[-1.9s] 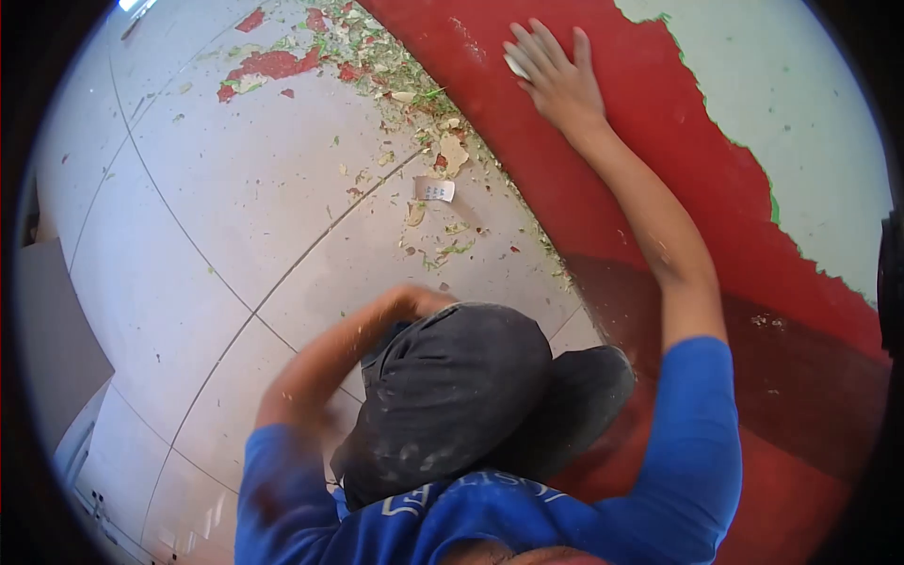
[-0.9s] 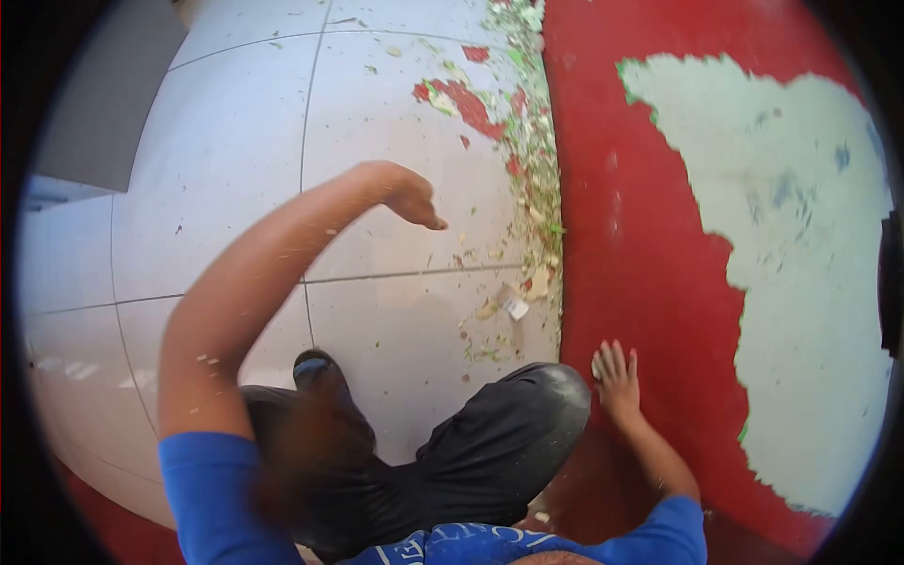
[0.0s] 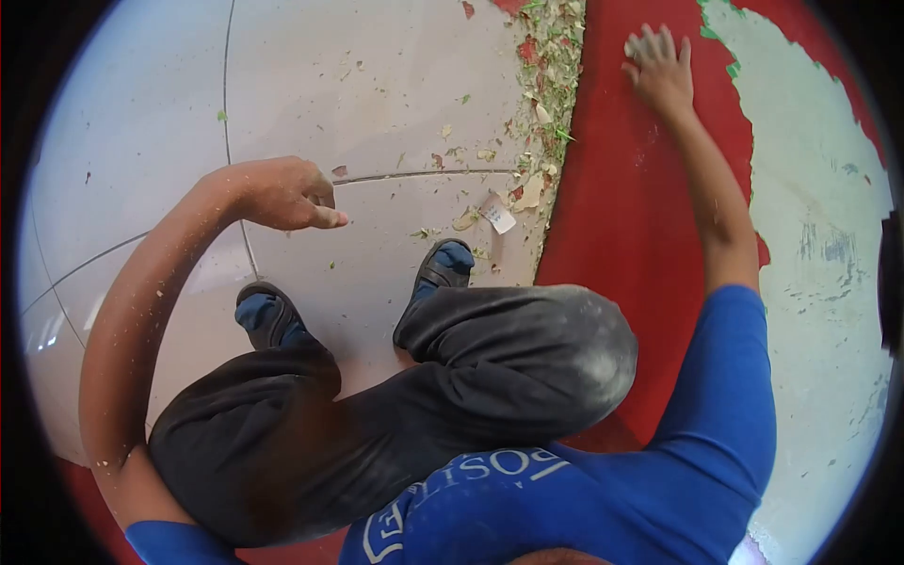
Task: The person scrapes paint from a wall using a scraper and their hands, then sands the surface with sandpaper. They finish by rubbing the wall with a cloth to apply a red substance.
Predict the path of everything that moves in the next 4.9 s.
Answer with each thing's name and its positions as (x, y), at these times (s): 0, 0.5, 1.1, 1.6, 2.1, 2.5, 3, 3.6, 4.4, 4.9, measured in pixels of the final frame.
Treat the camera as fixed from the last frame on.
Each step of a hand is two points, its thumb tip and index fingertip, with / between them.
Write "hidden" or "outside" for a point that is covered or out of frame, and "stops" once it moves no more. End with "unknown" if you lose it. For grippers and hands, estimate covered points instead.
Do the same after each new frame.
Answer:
folded piece of sandpaper: (634, 51) (589, 234) (601, 200) (611, 170) (577, 242) (623, 58) (611, 79) (575, 343) (614, 262) (628, 105)
left hand: (341, 220)/(317, 218) (362, 239)/(344, 216) (345, 290)/(314, 261) (337, 308)/(314, 254) (311, 289)/(349, 236) (288, 193)/(298, 120) (563, 64)/(546, 31) (639, 188)/(626, 170) (645, 251)/(633, 256) (649, 118)/(635, 110)
right hand: (631, 72)/(636, 43) (597, 242)/(592, 212) (574, 297)/(562, 273) (606, 190)/(610, 156) (578, 250)/(576, 225) (622, 77)/(626, 45) (609, 96)/(614, 64) (579, 351)/(582, 328) (640, 257)/(630, 249) (632, 260)/(617, 246)

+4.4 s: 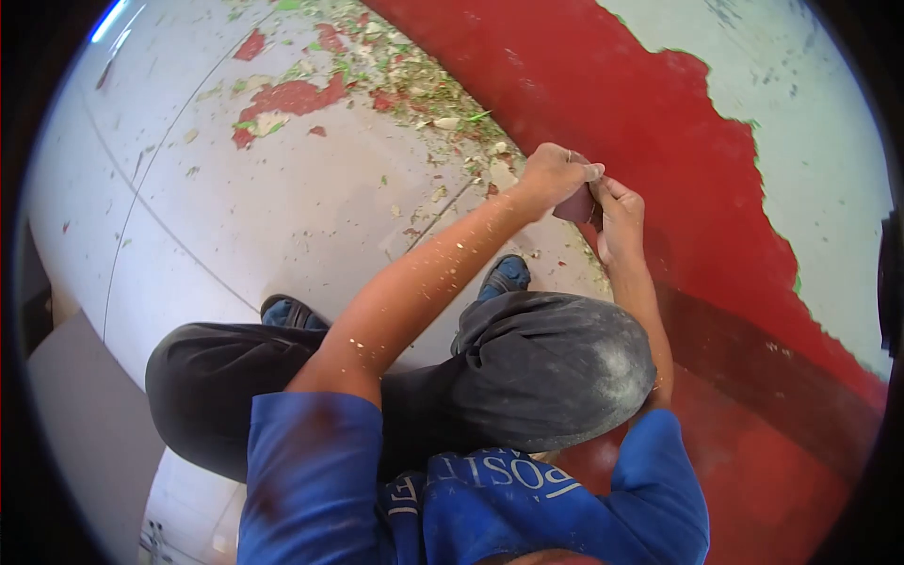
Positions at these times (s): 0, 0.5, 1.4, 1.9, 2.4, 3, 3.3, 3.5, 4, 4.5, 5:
folded piece of sandpaper: (576, 202) (464, 65) (512, 22) outside (620, 71) (705, 216) (673, 27) (722, 243) (697, 248) outside outside
left hand: (595, 167)/(593, 178) (487, 56)/(479, 57) (650, 35)/outside (622, 39)/outside (660, 102)/(620, 38) (709, 216)/(737, 194) (705, 56)/outside (717, 230)/(751, 231) (697, 261)/(727, 276) outside outside/(442, 4)
right hand: (593, 177)/(582, 177) (600, 177)/(585, 172) (555, 269)/(555, 254) (559, 278)/(563, 264) (562, 277)/(567, 263) (559, 293)/(563, 275) (571, 293)/(577, 279) (567, 293)/(560, 288) (564, 298)/(565, 282) (553, 286)/(554, 271) (504, 115)/(498, 115)

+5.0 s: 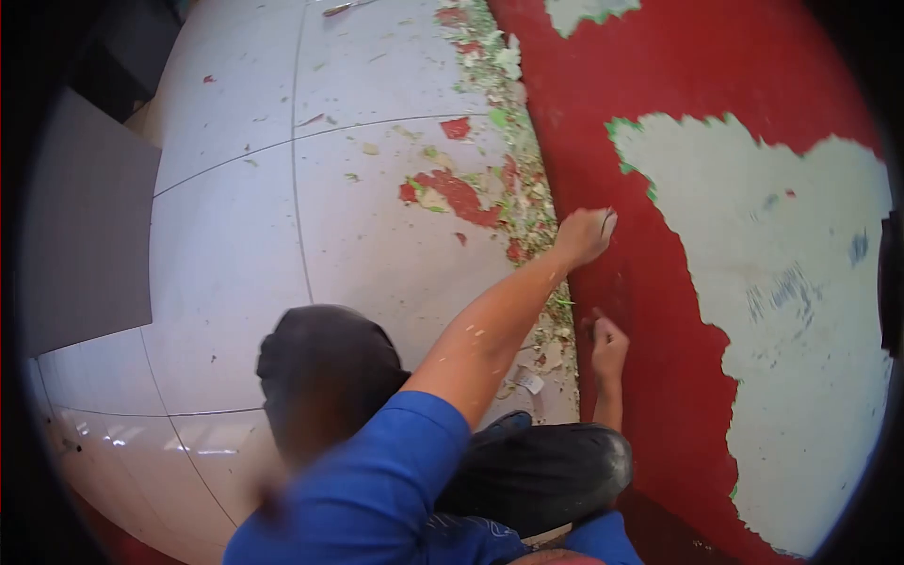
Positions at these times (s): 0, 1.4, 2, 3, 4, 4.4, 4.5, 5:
folded piece of sandpaper: (607, 220) (385, 130) (511, 169) (508, 50) (547, 111) (557, 118) (556, 117) (547, 59)
left hand: (610, 222)/(605, 222) (386, 101)/(367, 114) (486, 87)/(474, 78) (473, 90)/(473, 92) (305, 144)/(319, 186) (292, 121)/(318, 162) (299, 123)/(323, 165) (316, 120)/(334, 158)
right hand: (597, 320)/(591, 317) (387, 110)/(377, 113) (521, 157)/(512, 155) (516, 56)/(507, 47) (555, 141)/(538, 111) (559, 144)/(552, 125) (555, 139)/(550, 122) (552, 74)/(542, 60)

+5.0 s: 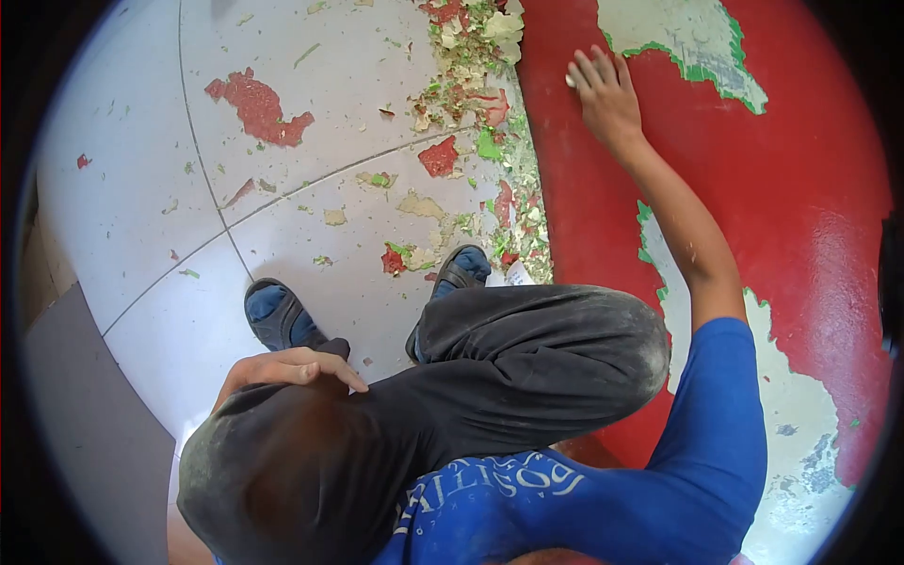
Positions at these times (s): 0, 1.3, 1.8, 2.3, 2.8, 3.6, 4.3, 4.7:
folded piece of sandpaper: (581, 75) (543, 160) (547, 170) (534, 102) (551, 217) (577, 173) (607, 202) (676, 151)
left hand: (311, 369)/(355, 391) (283, 367)/(348, 384) (263, 364)/(336, 390) (253, 358)/(332, 383) (251, 348)/(330, 378) (223, 265)/(273, 263) (402, 55)/(390, 32) (275, 28)/(261, 27)
right hand: (584, 103)/(573, 75) (550, 180)/(544, 140) (555, 185)/(542, 150) (536, 123)/(531, 106) (558, 219)/(557, 204) (586, 188)/(584, 169) (610, 227)/(613, 197) (663, 170)/(686, 144)

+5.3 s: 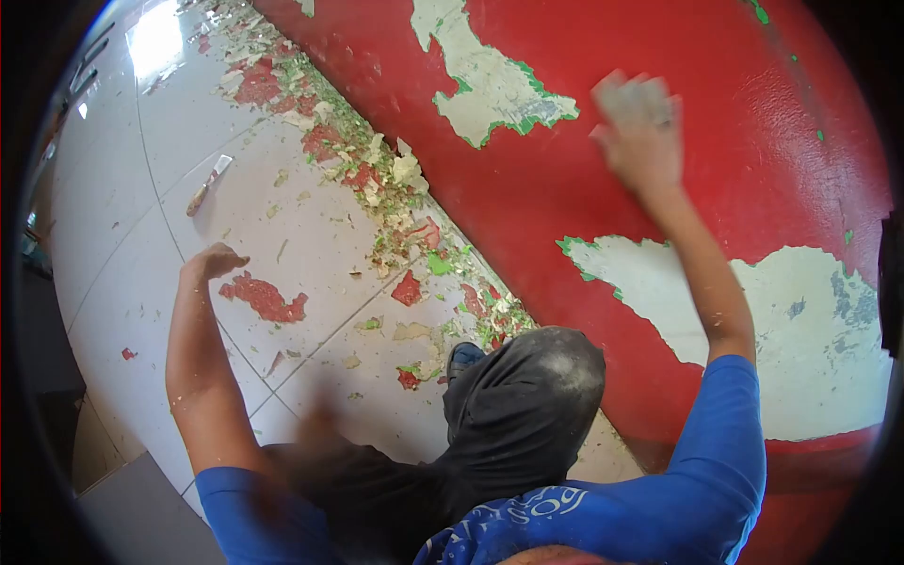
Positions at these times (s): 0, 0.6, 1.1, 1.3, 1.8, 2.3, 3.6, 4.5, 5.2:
folded piece of sandpaper: (621, 96) (857, 218) (813, 254) (870, 302) (867, 199) (833, 151) hidden hidden outside
left hand: (247, 264)/(231, 271) (242, 277)/(228, 280) (251, 252)/(241, 255) (245, 257)/(234, 260) (248, 255)/(233, 262) (246, 263)/(232, 271) (245, 252)/(232, 251) (263, 233)/(256, 236) (260, 234)/(252, 236)
right hand: (609, 124)/(612, 87) (812, 173)/(839, 165) (781, 252)/(803, 232) (842, 256)/(870, 259) (824, 160)/(846, 143) (777, 146)/(801, 119) unknown

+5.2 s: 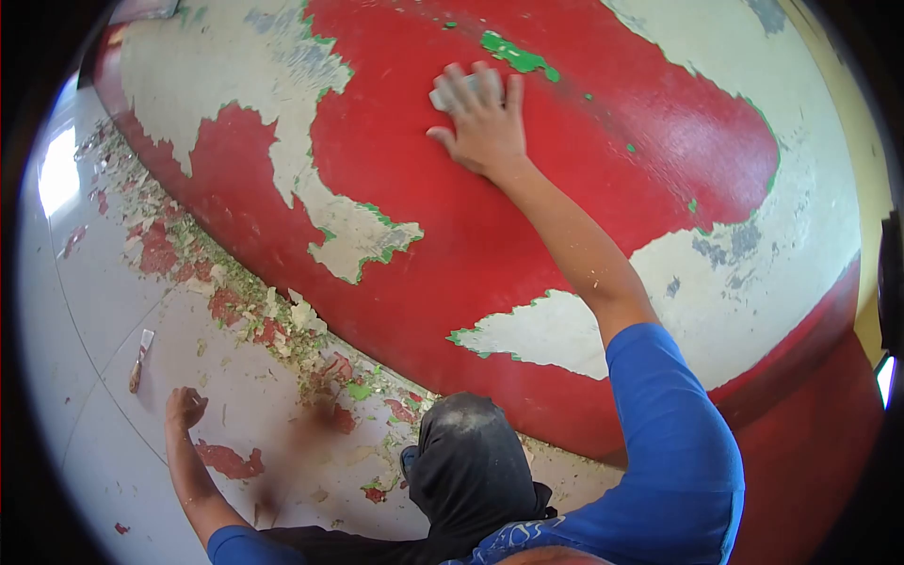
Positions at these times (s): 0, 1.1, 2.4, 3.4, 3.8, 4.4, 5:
folded piece of sandpaper: (455, 93) (727, 111) (705, 123) (390, 17) (319, 92) (311, 144) outside
left hand: (202, 403)/(195, 406) (209, 402)/(203, 405) (265, 444)/(254, 444) (227, 257)/(221, 254) (199, 290)/(193, 285) (225, 266)/(216, 263) (247, 328)/(243, 327)
right hand: (455, 118)/(473, 70) (691, 88)/(722, 86) (678, 81)/(709, 89) (349, 62)/(361, 26) (317, 119)/(309, 86) (313, 166)/(298, 149) outside

